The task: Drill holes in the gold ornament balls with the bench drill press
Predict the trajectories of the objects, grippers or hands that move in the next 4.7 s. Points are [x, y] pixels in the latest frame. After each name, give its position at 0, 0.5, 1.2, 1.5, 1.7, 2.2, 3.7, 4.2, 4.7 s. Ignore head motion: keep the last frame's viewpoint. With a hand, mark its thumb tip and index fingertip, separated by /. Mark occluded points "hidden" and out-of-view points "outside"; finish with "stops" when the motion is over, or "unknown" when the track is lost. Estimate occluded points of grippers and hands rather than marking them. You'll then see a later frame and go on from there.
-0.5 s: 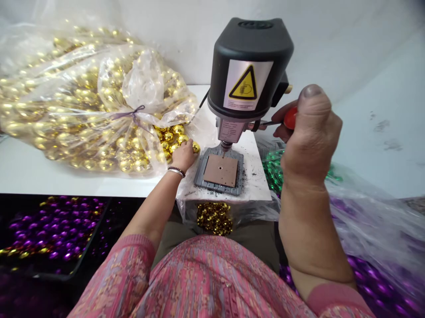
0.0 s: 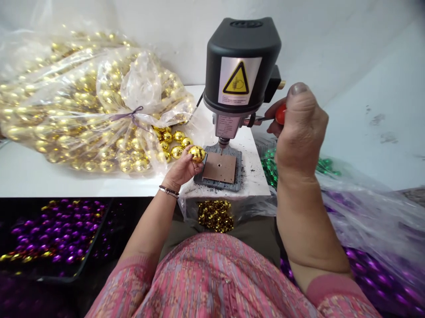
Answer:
gold ornament ball: [197, 154] [212, 158] [221, 161] [222, 160] [222, 161] [222, 162] hidden hidden hidden
gold ornament ball: [187, 143] [187, 143] [187, 143] [187, 143] [187, 143] [187, 143] [188, 142] [206, 157] [215, 157]
drill press lever with red knob: [280, 114] [280, 115] [279, 119] [271, 137] [264, 149] [261, 151] [277, 127] [276, 130] [286, 96]
left hand: [198, 157]/[198, 144] [215, 164]/[211, 152] [221, 169]/[222, 152] [222, 170]/[221, 153] [222, 170]/[221, 153] [222, 171]/[222, 154] [191, 148]/[188, 138] [209, 165]/[206, 149] [218, 162]/[215, 155]
right hand: [305, 81]/[268, 116] [305, 81]/[269, 119] [300, 88]/[271, 123] [272, 130]/[263, 142] [264, 146]/[254, 150] [260, 155]/[249, 152] [296, 108]/[266, 127] [295, 111]/[264, 129] [318, 45]/[296, 102]

